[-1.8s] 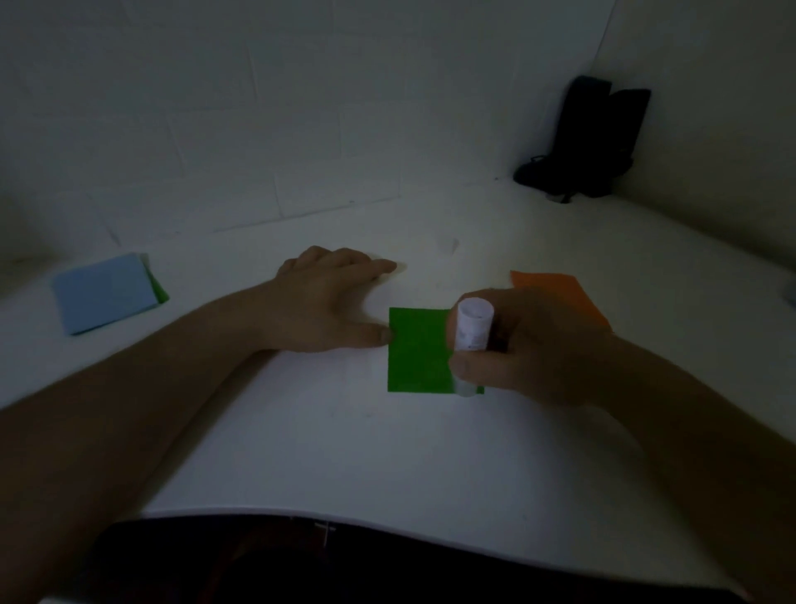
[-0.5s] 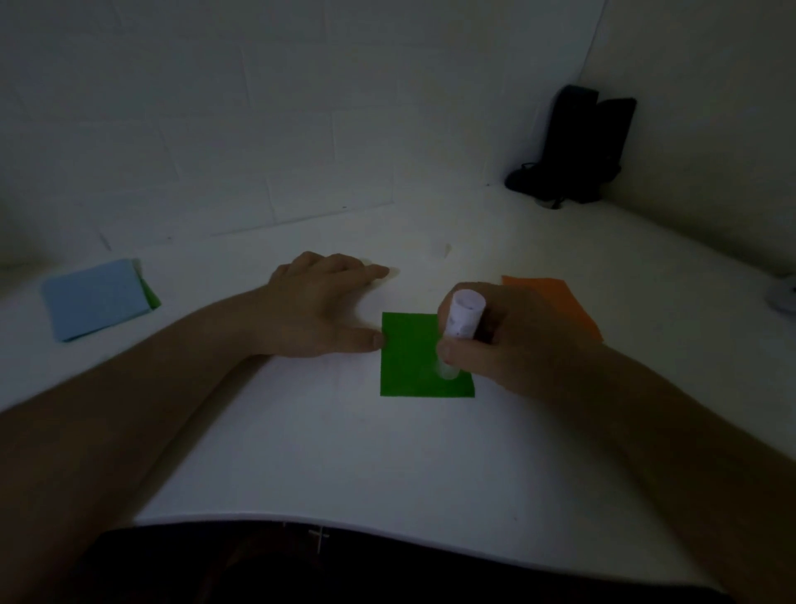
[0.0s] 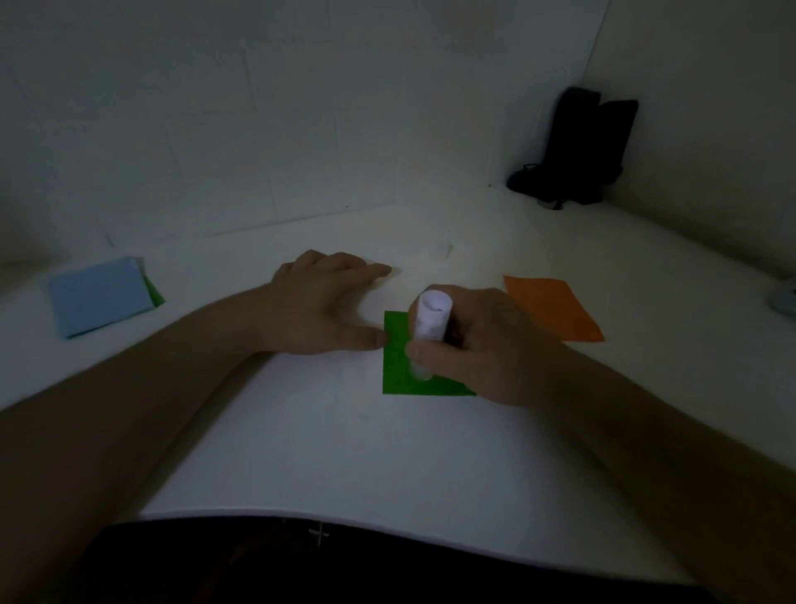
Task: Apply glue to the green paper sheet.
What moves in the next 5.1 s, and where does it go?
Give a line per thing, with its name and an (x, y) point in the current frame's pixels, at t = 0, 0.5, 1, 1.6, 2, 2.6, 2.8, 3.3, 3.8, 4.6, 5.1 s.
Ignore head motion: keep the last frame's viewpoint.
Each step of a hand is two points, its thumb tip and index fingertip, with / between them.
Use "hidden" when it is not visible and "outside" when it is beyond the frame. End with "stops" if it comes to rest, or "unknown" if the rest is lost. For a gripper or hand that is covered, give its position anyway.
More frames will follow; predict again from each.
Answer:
white glue stick: (428, 335) (432, 334) (459, 341) (470, 327) (459, 321) (475, 310) (478, 332) (473, 321) (451, 343) (460, 349) (421, 347)
right hand: (404, 339)/(425, 346) (411, 339)/(427, 347) (440, 349)/(463, 351) (454, 341)/(474, 348) (442, 327)/(457, 336) (451, 316)/(462, 317) (452, 341)/(465, 337) (452, 325)/(470, 334) (422, 356)/(435, 359) (433, 359)/(452, 361) (394, 350)/(408, 352)

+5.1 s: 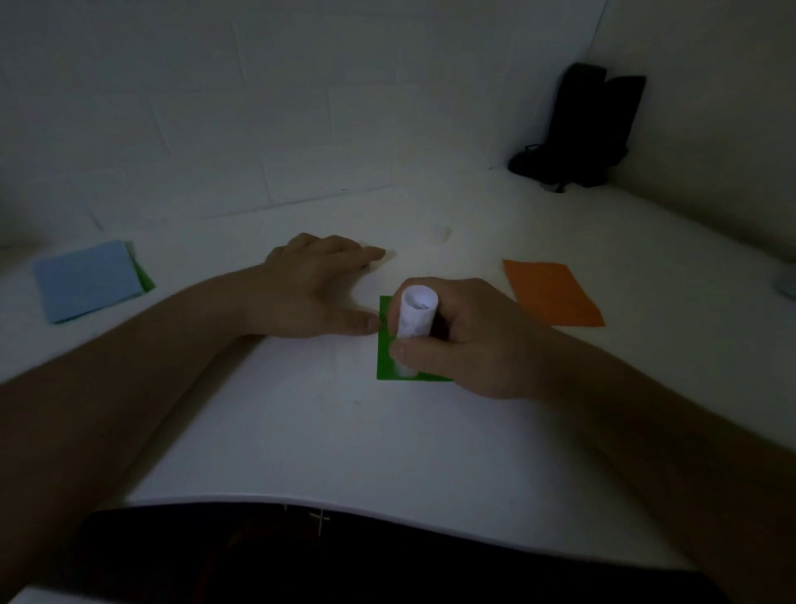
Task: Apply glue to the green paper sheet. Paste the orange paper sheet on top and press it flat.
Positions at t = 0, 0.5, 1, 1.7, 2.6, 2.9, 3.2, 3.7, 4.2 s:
white glue stick: (413, 330) (402, 329) (466, 311) (462, 295) (471, 194) (429, 211) (433, 212) stops
orange paper sheet: (552, 293) (552, 293) (552, 293) (552, 293) (552, 293) (552, 293) (552, 293) (562, 286) (574, 265)
left hand: (376, 320)/(380, 250) (378, 322)/(379, 250) (378, 319)/(379, 250) (360, 280)/(372, 241) (370, 245)/(366, 252) (379, 256)/(388, 241) (395, 269)/(412, 249) (386, 283)/(375, 279) (389, 263)/(391, 248)
right hand: (387, 335)/(402, 336) (377, 338)/(392, 338) (444, 324)/(456, 326) (446, 304)/(466, 317) (459, 226)/(480, 201) (413, 235)/(429, 200) (415, 239)/(436, 213) (544, 257)/(553, 252) (526, 235)/(544, 229)

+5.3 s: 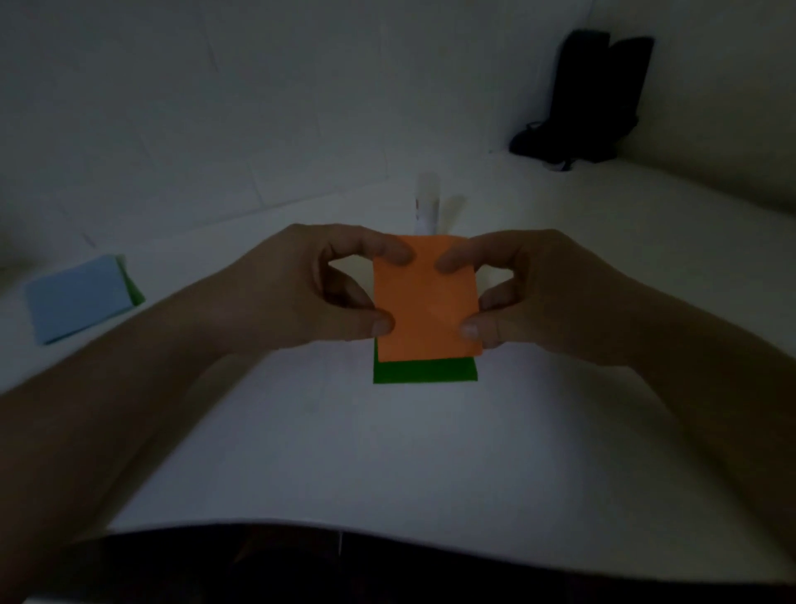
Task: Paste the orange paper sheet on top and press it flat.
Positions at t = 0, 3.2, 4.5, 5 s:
orange paper sheet: (427, 298) (400, 341) (385, 334) (392, 336)
left hand: (385, 332)/(405, 258) (393, 360)/(410, 289) (389, 367)/(418, 294) (392, 369)/(420, 293)
right hand: (461, 335)/(439, 267) (440, 381)/(427, 306) (444, 367)/(455, 288) (441, 364)/(441, 284)

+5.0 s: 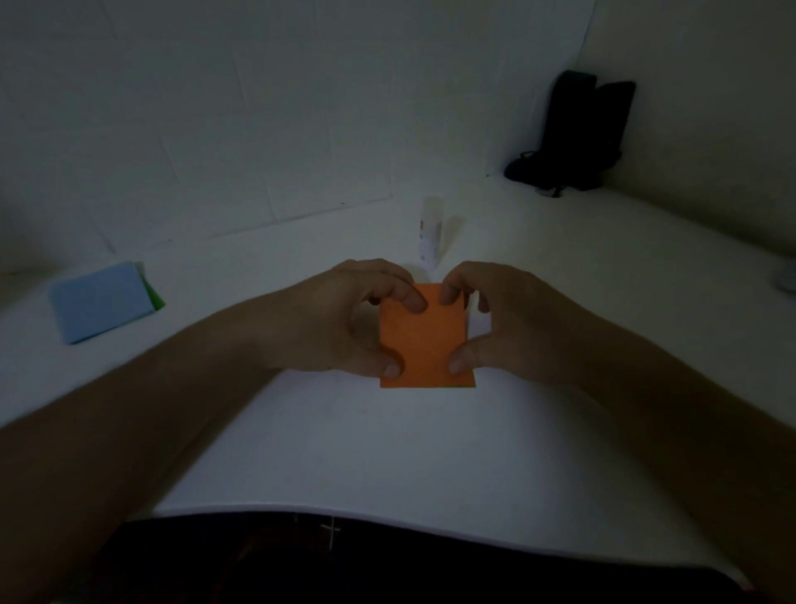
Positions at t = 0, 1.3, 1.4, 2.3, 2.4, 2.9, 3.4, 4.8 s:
left hand: (398, 374)/(424, 306) (399, 357)/(418, 303) (399, 355)/(419, 301) (405, 341)/(403, 279) (416, 343)/(411, 281) (415, 337)/(413, 278) (405, 332)/(400, 277) (407, 321)/(406, 272)
right hand: (442, 371)/(443, 298) (433, 378)/(447, 321) (433, 373)/(449, 318) (428, 347)/(421, 259) (410, 345)/(412, 259) (412, 336)/(408, 258) (427, 326)/(429, 246) (406, 324)/(426, 309)

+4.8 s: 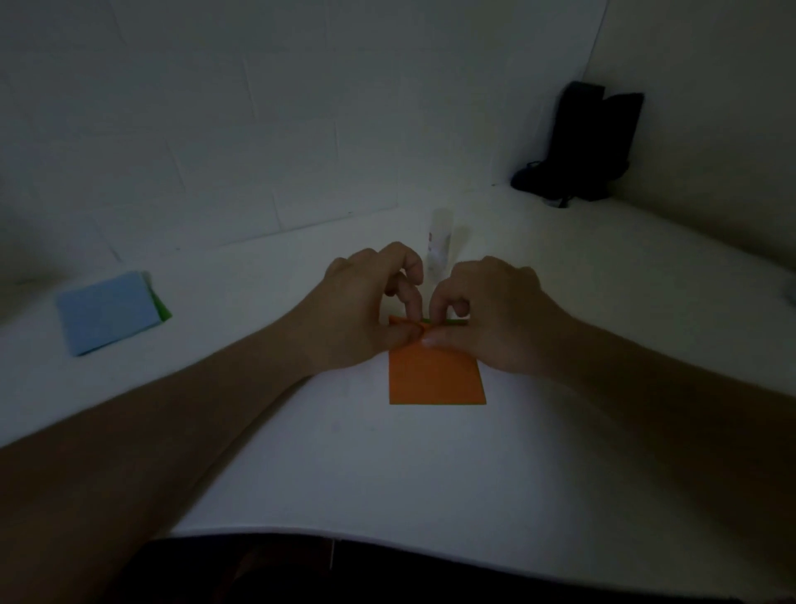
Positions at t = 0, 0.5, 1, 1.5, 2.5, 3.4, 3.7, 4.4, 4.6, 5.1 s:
left hand: (415, 335)/(415, 285) (419, 328)/(415, 272) (420, 325)/(414, 273) (407, 319)/(399, 272) (405, 317)/(405, 269) (404, 389)/(438, 287) (411, 401)/(444, 317) (414, 350)/(417, 297) (411, 329)/(411, 294) (393, 318)/(413, 287)
right hand: (415, 338)/(435, 323) (418, 326)/(440, 316) (416, 323)/(442, 312) (431, 313)/(458, 313) (439, 317)/(464, 318) (448, 380)/(475, 360) (461, 403)/(479, 376) (440, 371)/(455, 350) (490, 292)/(469, 295) (437, 296)/(471, 325)

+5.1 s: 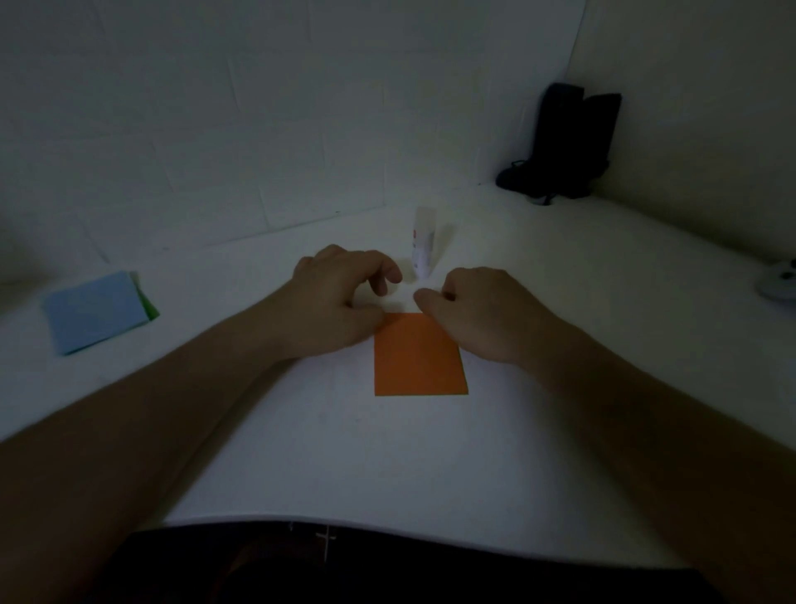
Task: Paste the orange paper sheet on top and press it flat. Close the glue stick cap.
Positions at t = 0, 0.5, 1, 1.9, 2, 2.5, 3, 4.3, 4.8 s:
white glue stick: (423, 243) (423, 243) (423, 243) (423, 243) (423, 243) (423, 243) (423, 243) (420, 214) (418, 203)
orange paper sheet: (419, 354) (419, 351) (429, 328) (303, 202) (219, 196) (10, 266) (62, 303) (114, 287) (114, 287)
left hand: (378, 312)/(398, 282) (399, 309)/(404, 288) (403, 295)/(400, 300) (270, 235)/(231, 215) (195, 240)/(154, 220) outside (58, 318)/(53, 298) (433, 202)/(442, 199) (425, 189)/(439, 188)
right hand: (421, 291)/(455, 319) (431, 307)/(432, 279) (445, 273)/(449, 229) (347, 215)/(334, 218) (275, 210)/(265, 205) (91, 272)/(84, 261) (147, 298)/(140, 301) (470, 194)/(439, 263) (432, 221)/(456, 219)

